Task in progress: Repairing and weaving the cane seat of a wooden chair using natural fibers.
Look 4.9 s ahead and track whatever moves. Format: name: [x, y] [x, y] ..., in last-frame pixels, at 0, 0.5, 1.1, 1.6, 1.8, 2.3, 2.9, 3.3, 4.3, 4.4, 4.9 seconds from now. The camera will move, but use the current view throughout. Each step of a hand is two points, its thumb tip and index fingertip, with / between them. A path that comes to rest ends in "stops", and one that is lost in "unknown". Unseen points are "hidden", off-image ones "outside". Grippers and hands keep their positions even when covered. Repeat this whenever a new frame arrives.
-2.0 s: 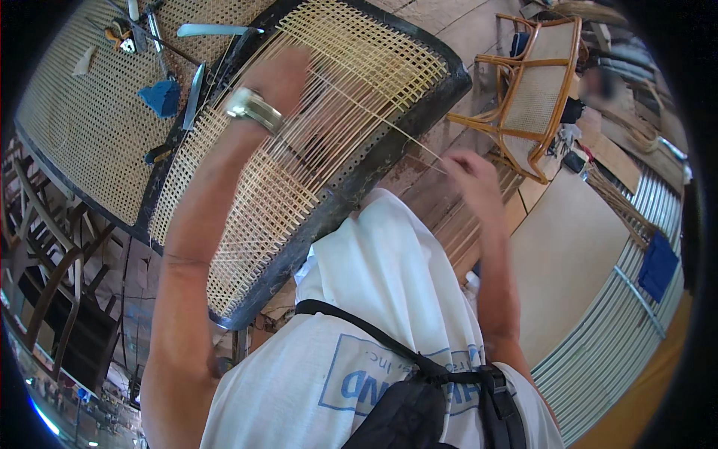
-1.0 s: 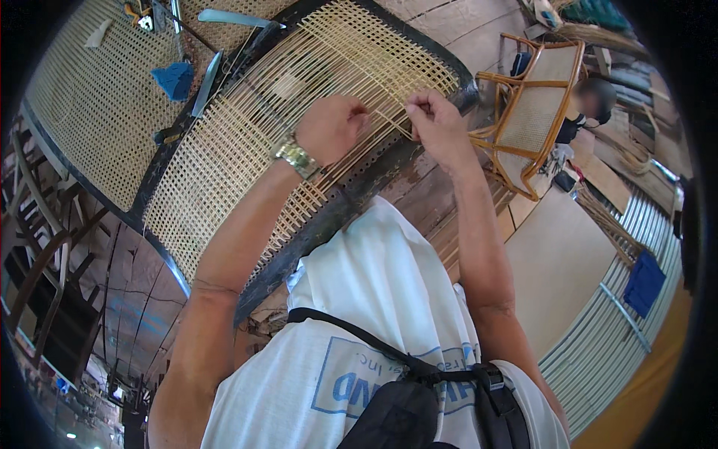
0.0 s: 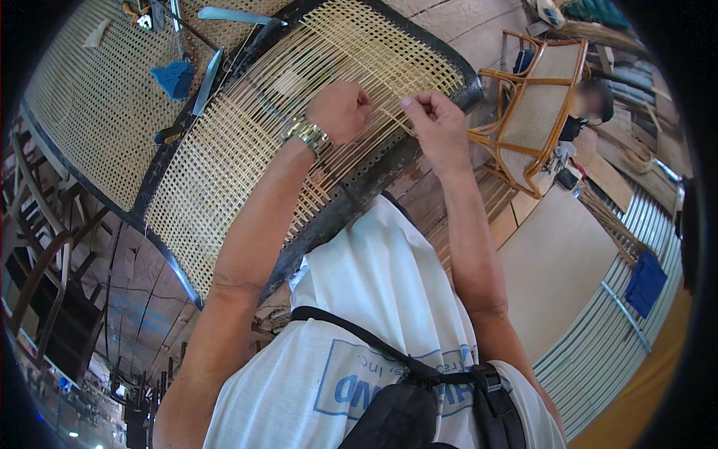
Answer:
thin cane strand: [389, 114] [395, 118] [393, 118] [395, 120] [399, 122] [395, 122] [401, 132] [387, 118] [387, 122] [387, 123] [392, 130]
left hand: [369, 110]/[362, 104] [375, 107]/[370, 100] [369, 105]/[363, 101] [376, 114]/[366, 104] [379, 112]/[368, 101] [371, 100]/[367, 97] [364, 93]/[358, 94] [358, 87]/[353, 86] [361, 95]/[352, 90] [361, 106]/[353, 99] [371, 117]/[378, 109]
right hand: [406, 99]/[408, 103] [413, 98]/[412, 102] [410, 98]/[411, 102] [439, 61]/[432, 58] [453, 71]/[444, 65] [417, 144]/[434, 144] [439, 182]/[442, 189] [415, 148]/[415, 151] [412, 150]/[416, 154] stops

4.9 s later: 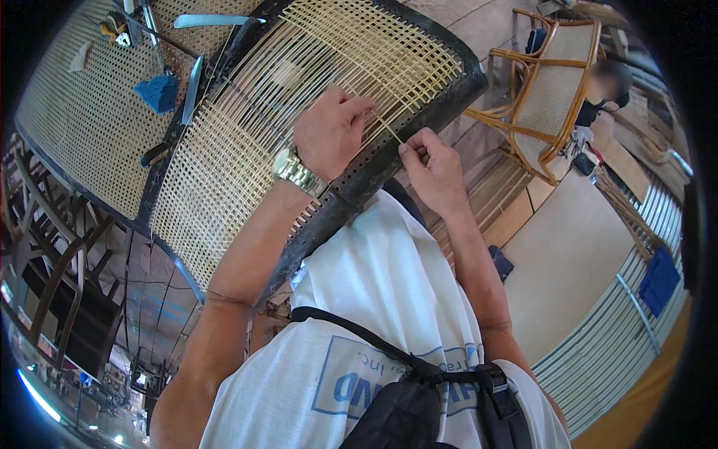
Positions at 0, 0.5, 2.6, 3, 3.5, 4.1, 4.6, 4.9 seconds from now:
thin cane strand: [386, 126] [390, 129] [400, 219] [243, 202] [233, 221] [219, 234] [205, 235] [254, 235]
bare steel knife: [192, 90] [192, 90] [192, 90] [192, 90] [192, 90] [190, 105] [189, 90] [270, 102]
left hand: [362, 114]/[369, 104] [362, 110]/[363, 103] [336, 185]/[338, 172] [245, 222]/[262, 203] [204, 222]/[211, 214] [205, 233]/[209, 229] [227, 240]/[232, 235] [289, 248]/[290, 240]
right hand: [406, 148]/[410, 150] [410, 153]/[414, 155] [425, 232]/[422, 234] [305, 213]/[304, 214] [244, 201]/[247, 199] [203, 75]/[195, 73] [199, 79]/[192, 79] [277, 86]/[273, 92]

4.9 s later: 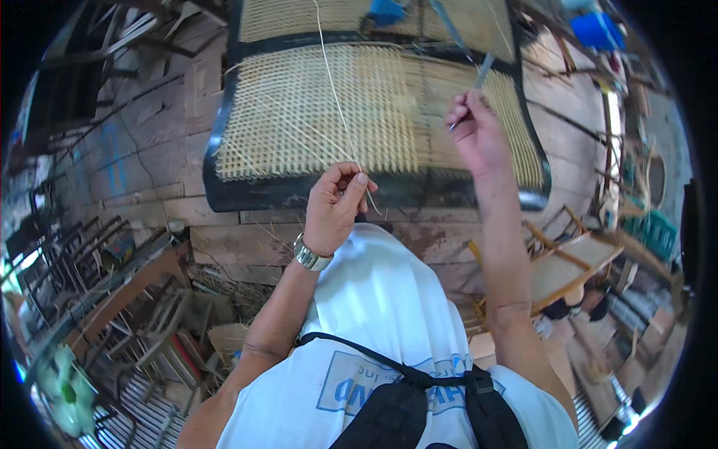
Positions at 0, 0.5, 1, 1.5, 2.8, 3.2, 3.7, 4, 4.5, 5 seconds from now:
thin cane strand: [349, 140] [434, 218] [447, 261] [487, 248] [467, 237] [468, 244] [460, 263] [463, 260] [471, 271] [458, 272]
bare steel knife: [473, 90] [452, 235] [555, 233] [541, 234] [487, 286] [498, 287] [499, 267] [498, 263] [518, 268] [497, 277]
left hand: [363, 177]/[366, 174] [412, 266]/[413, 261] [371, 288]/[372, 282] [474, 262]/[471, 253] [422, 275]/[423, 273] [421, 280]/[420, 279] [423, 282]/[422, 278] [446, 273]/[439, 270] [445, 284]/[439, 281] [442, 284]/[435, 286]
right hand: [479, 90]/[471, 90] [439, 248]/[427, 240] [531, 227]/[524, 222] [529, 239]/[521, 234] [507, 288]/[489, 274] [497, 283]/[493, 288] [494, 267]/[495, 267] [491, 263]/[492, 264] [516, 268]/[516, 269] [481, 277]/[486, 278]

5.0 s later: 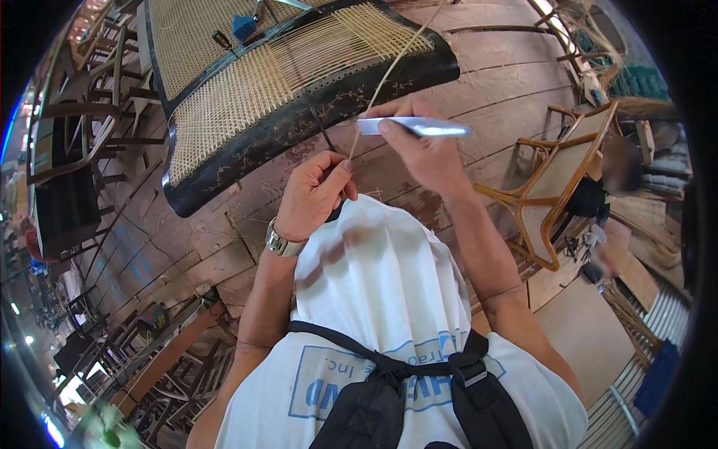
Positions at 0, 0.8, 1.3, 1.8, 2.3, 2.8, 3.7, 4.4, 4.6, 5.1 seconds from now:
thin cane strand: [356, 140] [257, 146] [249, 76] [370, 124] [395, 178] [460, 186] [419, 135] [403, 110] [386, 101] [376, 99]
bare steel knife: [413, 127] [322, 36] [267, 38] stops
left hand: [350, 162]/[354, 174] [266, 151]/[270, 152] [226, 75]/[228, 78] [131, 66]/[132, 66] [189, 53]/[200, 30] [468, 194]/[475, 188] [398, 92]/[399, 92] [371, 64]/[374, 66] [346, 54]/[350, 56] [372, 99]/[377, 100]
right hand: [383, 130]/[390, 129] [331, 39]/[331, 34] [276, 76]/[282, 84] [503, 201]/[503, 205] [541, 237]/[544, 240] [484, 191]/[488, 189] [437, 172]/[433, 177] [422, 146]/[418, 152] [415, 138]/[411, 142] [389, 115]/[386, 119]

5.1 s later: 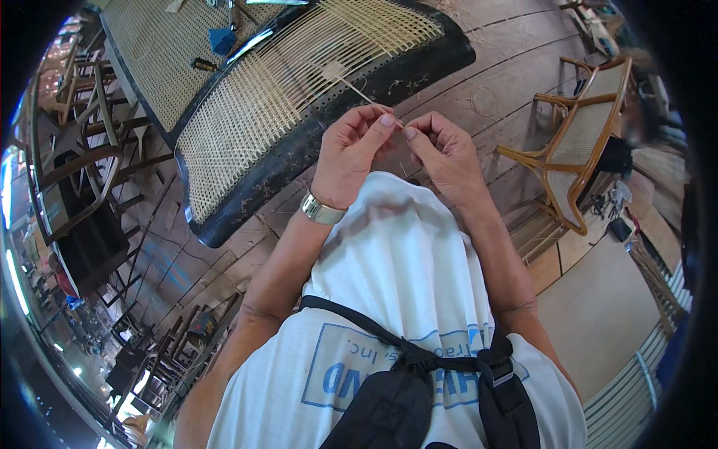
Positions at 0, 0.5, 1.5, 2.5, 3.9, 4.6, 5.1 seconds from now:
thin cane strand: [390, 116] [358, 106] [329, 92] [245, 92] [383, 78] [423, 153] [281, 164]
bare steel knife: [249, 46] [249, 46] [249, 46] [257, 46] [425, 13] [545, 68] [296, 46]
left hand: [386, 119]/[392, 115] [336, 108]/[350, 108] [304, 80]/[315, 81] [250, 107]/[261, 106] [390, 108]/[396, 111] [399, 118]/[411, 123] [248, 164]/[249, 159]
right hand: [408, 132]/[405, 135] [381, 120]/[380, 126] [354, 109]/[354, 112] [275, 38]/[272, 30] [402, 24]/[387, 24] [542, 80]/[542, 72] [319, 40]/[319, 39]

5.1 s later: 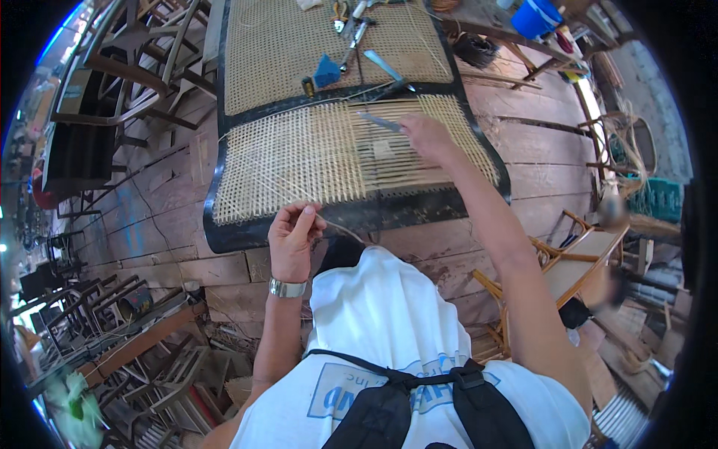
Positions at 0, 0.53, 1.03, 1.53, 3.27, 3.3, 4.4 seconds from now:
thin cane strand: [333, 224] [302, 201] [362, 187] [528, 250] [501, 296] [501, 300] [499, 282]
bare steel knife: [385, 123] [349, 91] stops
blue sponge: [326, 72] [323, 75] [406, 140] [543, 272] [404, 392] [403, 392] [402, 370]
left hand: [307, 208]/[308, 203] [281, 175]/[284, 172] [361, 149]/[361, 148] [529, 255]/[540, 245] [485, 346]/[491, 355] [485, 348]/[491, 357] [492, 328]/[497, 333]
right hand: [404, 131]/[404, 129] [336, 83]/[318, 72] [426, 124]/[415, 117] [540, 269]/[545, 246] [406, 383]/[407, 384] [406, 382]/[406, 383] [403, 363]/[410, 364]

